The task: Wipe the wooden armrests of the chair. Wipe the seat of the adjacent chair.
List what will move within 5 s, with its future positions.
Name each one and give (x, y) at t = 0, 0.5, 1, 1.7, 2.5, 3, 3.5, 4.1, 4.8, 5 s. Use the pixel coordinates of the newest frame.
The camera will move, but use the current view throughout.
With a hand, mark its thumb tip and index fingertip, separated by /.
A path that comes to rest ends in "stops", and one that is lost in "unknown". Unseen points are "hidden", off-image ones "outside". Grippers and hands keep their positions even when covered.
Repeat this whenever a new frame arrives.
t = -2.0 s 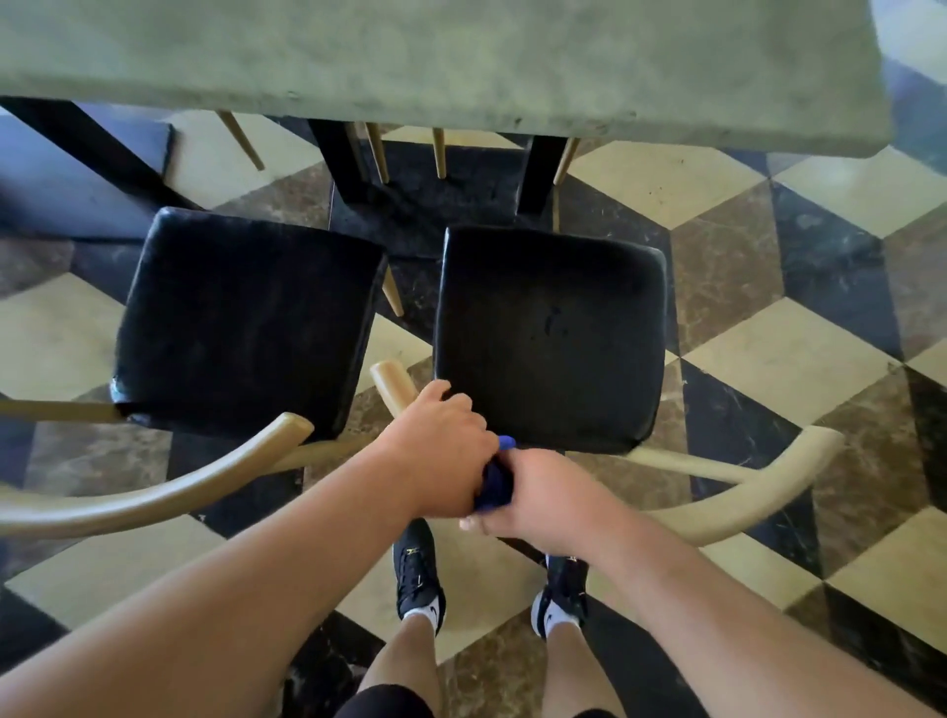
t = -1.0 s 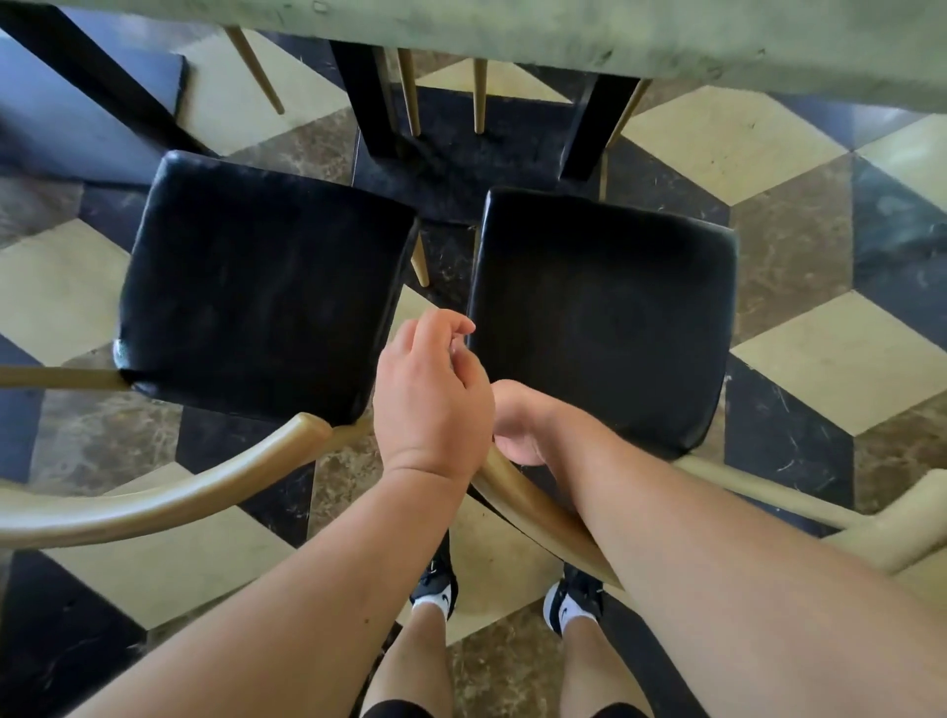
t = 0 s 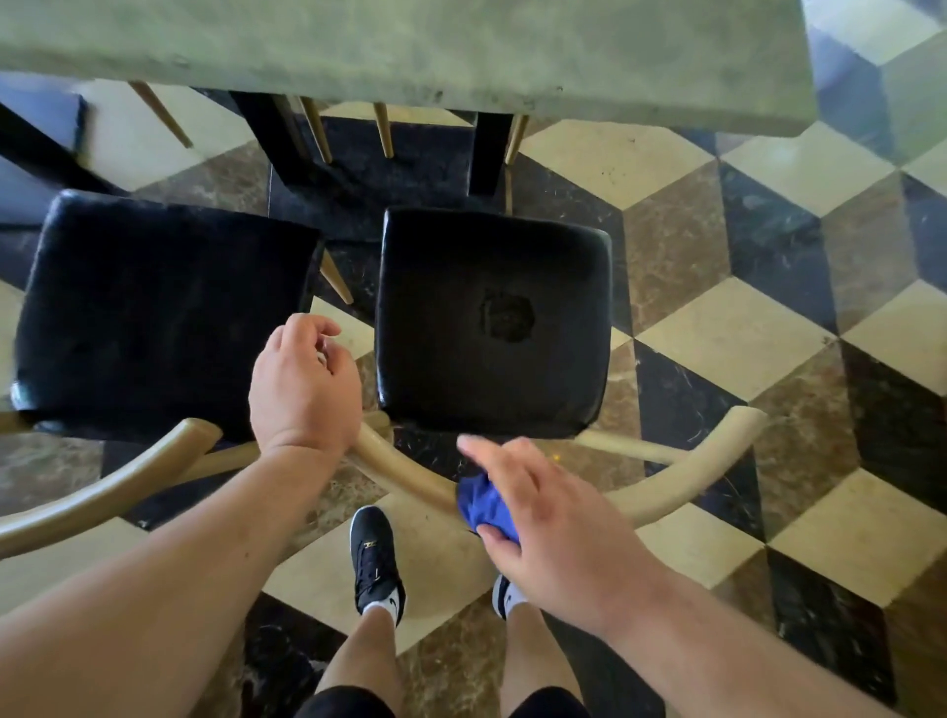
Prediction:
blue cloth: (487, 506) (459, 496) (451, 499) (546, 521) (629, 450) (620, 465) (601, 451) (642, 452) (539, 210) (511, 201)
left hand: (322, 339)/(329, 330) (325, 340)/(332, 337) (328, 343)/(329, 333) (460, 437)/(425, 476) (557, 535)/(549, 509) (543, 533)/(539, 517) (540, 535)/(536, 519) (598, 563)/(534, 510) (450, 285)/(393, 251) (428, 297)/(381, 271)
right hand: (484, 534)/(463, 449) (447, 532)/(461, 464) (442, 539)/(453, 466) (535, 558)/(558, 522) (626, 432)/(642, 439) (625, 450)/(632, 455) (604, 453)/(613, 452) (655, 452)/(667, 451) (561, 186)/(552, 202) (507, 190)/(507, 206)

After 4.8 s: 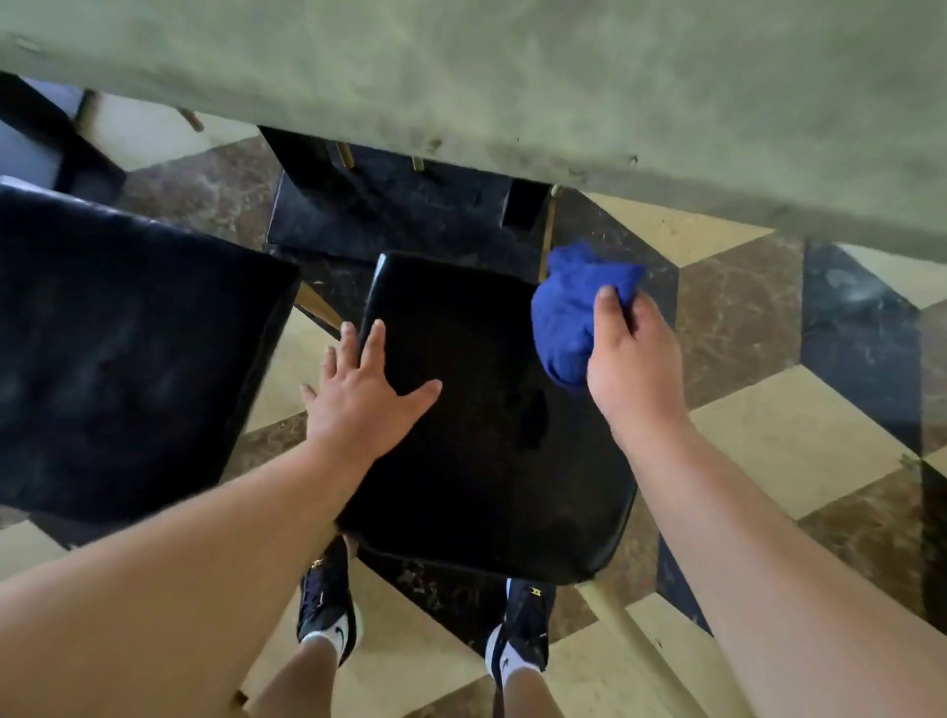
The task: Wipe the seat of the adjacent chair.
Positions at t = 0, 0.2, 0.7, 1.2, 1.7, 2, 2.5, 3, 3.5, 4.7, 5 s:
blue cloth: (574, 311) (537, 283) (475, 290) (428, 277) (494, 285) (546, 309) (610, 345) (473, 348) (548, 334) (485, 512) (564, 342)
left hand: (438, 379)/(372, 317) (413, 377)/(360, 332) (415, 380)/(361, 338) (416, 381)/(363, 340) (413, 382)/(362, 341) (414, 383)/(362, 341) (413, 382)/(361, 342) (413, 385)/(363, 341) (410, 382)/(360, 341) (402, 375)/(366, 338) (402, 375)/(365, 338)
right hand: (612, 286)/(595, 302) (534, 268)/(531, 286) (428, 310)/(441, 266) (409, 301)/(401, 259) (477, 313)/(470, 271) (529, 346)/(523, 302) (571, 373)/(586, 333) (437, 403)/(433, 355) (518, 378)/(520, 331) (516, 557)/(472, 542) (582, 377)/(556, 343)

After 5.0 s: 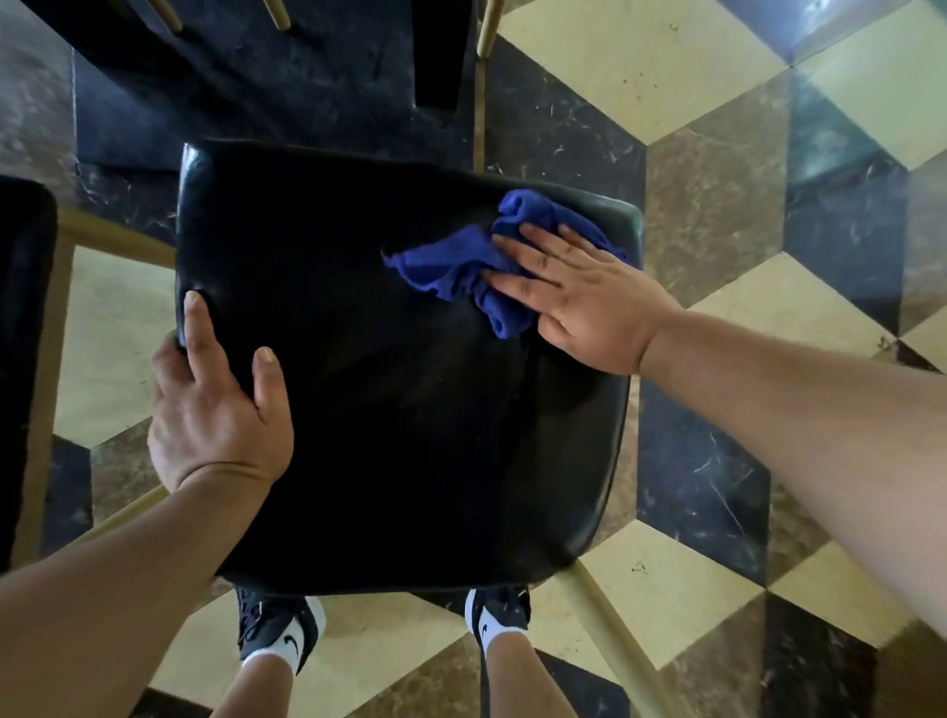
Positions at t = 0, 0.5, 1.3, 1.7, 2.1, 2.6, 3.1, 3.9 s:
blue cloth: (503, 264) (471, 484) (510, 493) (526, 309) (413, 189) (271, 244) (258, 327) (431, 213)
left hand: (260, 347)/(188, 297) (264, 345)/(188, 297) (260, 347)/(184, 299) (261, 347)/(187, 299) (260, 348)/(186, 300) (239, 344)/(194, 291) (95, 270)/(207, 295) (246, 334)/(184, 294)
right hand: (534, 312)/(492, 267) (497, 566)/(439, 537) (556, 566)/(494, 554) (560, 353)/(515, 307) (380, 241)/(379, 172) (249, 324)/(227, 255) (220, 427)/(204, 353) (435, 277)/(419, 211)

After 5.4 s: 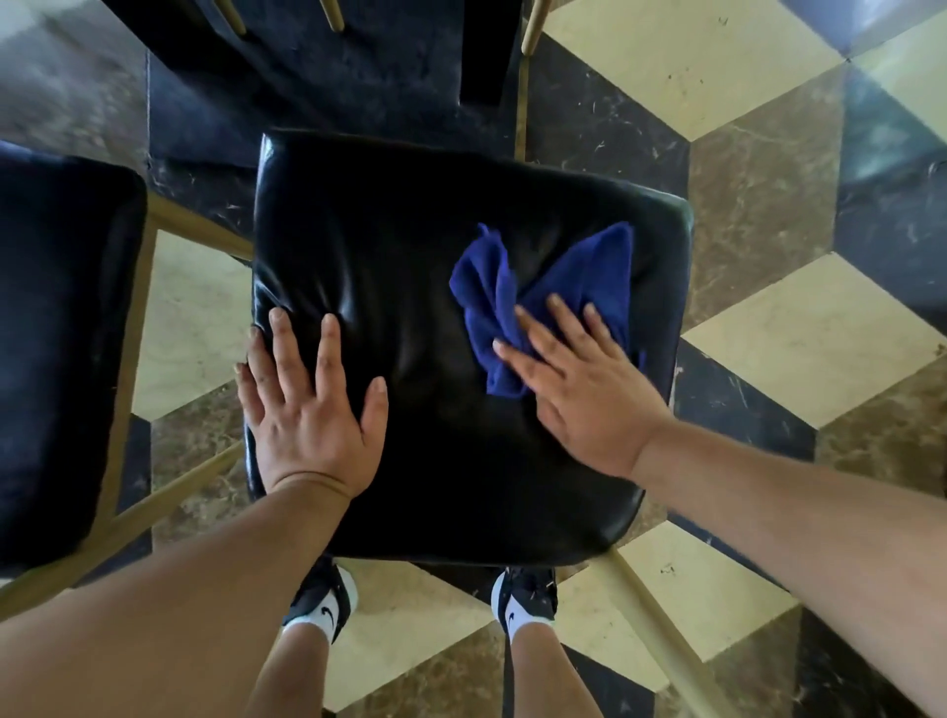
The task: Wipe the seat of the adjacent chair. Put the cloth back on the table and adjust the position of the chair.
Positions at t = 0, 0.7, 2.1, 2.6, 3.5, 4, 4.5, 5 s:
blue cloth: (547, 303) (465, 218) (291, 592) hidden hidden hidden hidden hidden
right hand: (537, 391)/(503, 332) (468, 277)/(446, 217) unknown

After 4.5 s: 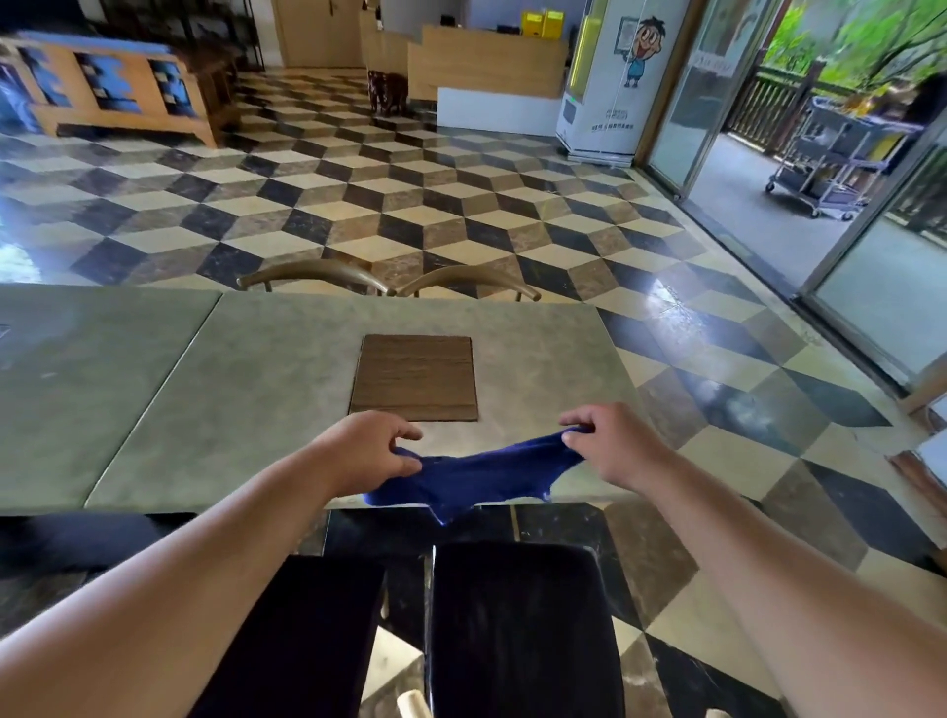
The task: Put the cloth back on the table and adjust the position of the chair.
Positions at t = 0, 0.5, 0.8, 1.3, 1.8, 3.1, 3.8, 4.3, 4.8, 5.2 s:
blue cloth: (473, 478) (509, 465) (530, 458) (517, 457) (440, 457) (424, 469) stops
left hand: (419, 464)/(422, 432) (438, 450)/(423, 451) (527, 418)/(522, 432) (479, 452)/(474, 411) (412, 447)/(407, 441) (389, 503)/(398, 458) outside/(235, 642) outside outside outside
right hand: (569, 435)/(559, 421) (596, 420)/(613, 438) (560, 409)/(565, 426) (527, 432)/(517, 428) (475, 447)/(468, 444) (418, 508)/(422, 461) outside/(296, 624) outside outside outside

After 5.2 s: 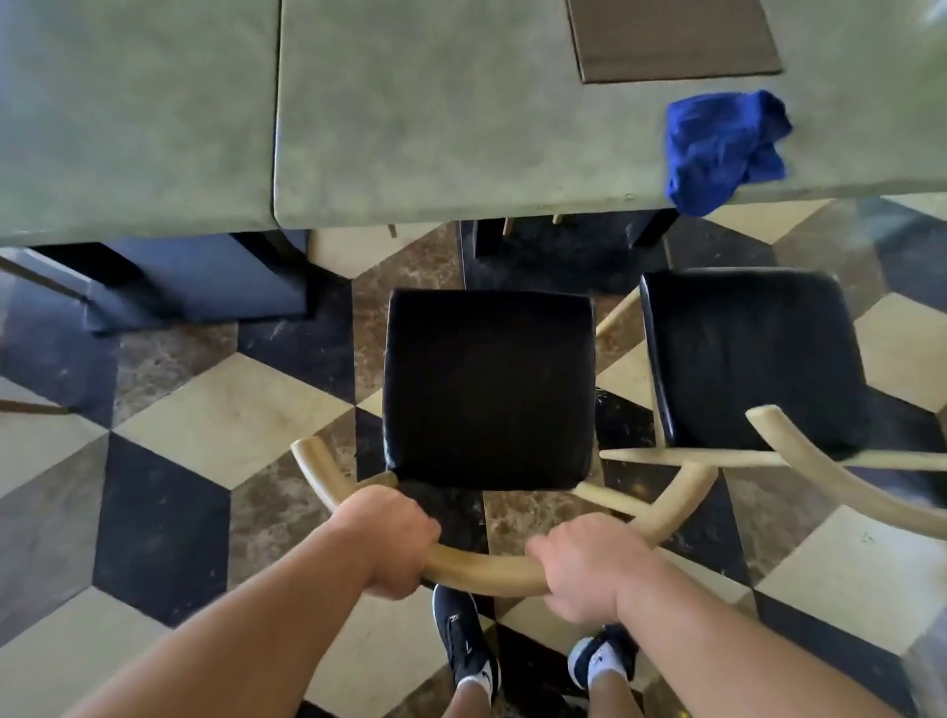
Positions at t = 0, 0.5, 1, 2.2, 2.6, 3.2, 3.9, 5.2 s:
wooden chair with black seat: (490, 389) (491, 387) (491, 385) (491, 389) (493, 386) (476, 341) (456, 291) (458, 292)
left hand: (410, 561)/(411, 553) (407, 570)/(413, 563) (410, 573)/(408, 564) (414, 575)/(411, 563) (411, 578)/(408, 567) (409, 490)/(410, 481) (387, 353)/(382, 349) (395, 355)/(388, 352)
right hand: (545, 585)/(548, 569) (547, 590)/(549, 574) (543, 594)/(550, 574) (550, 588)/(555, 571) (578, 594)/(560, 574) (596, 459)/(584, 454) (541, 339)/(536, 336) (543, 343)/(543, 337)

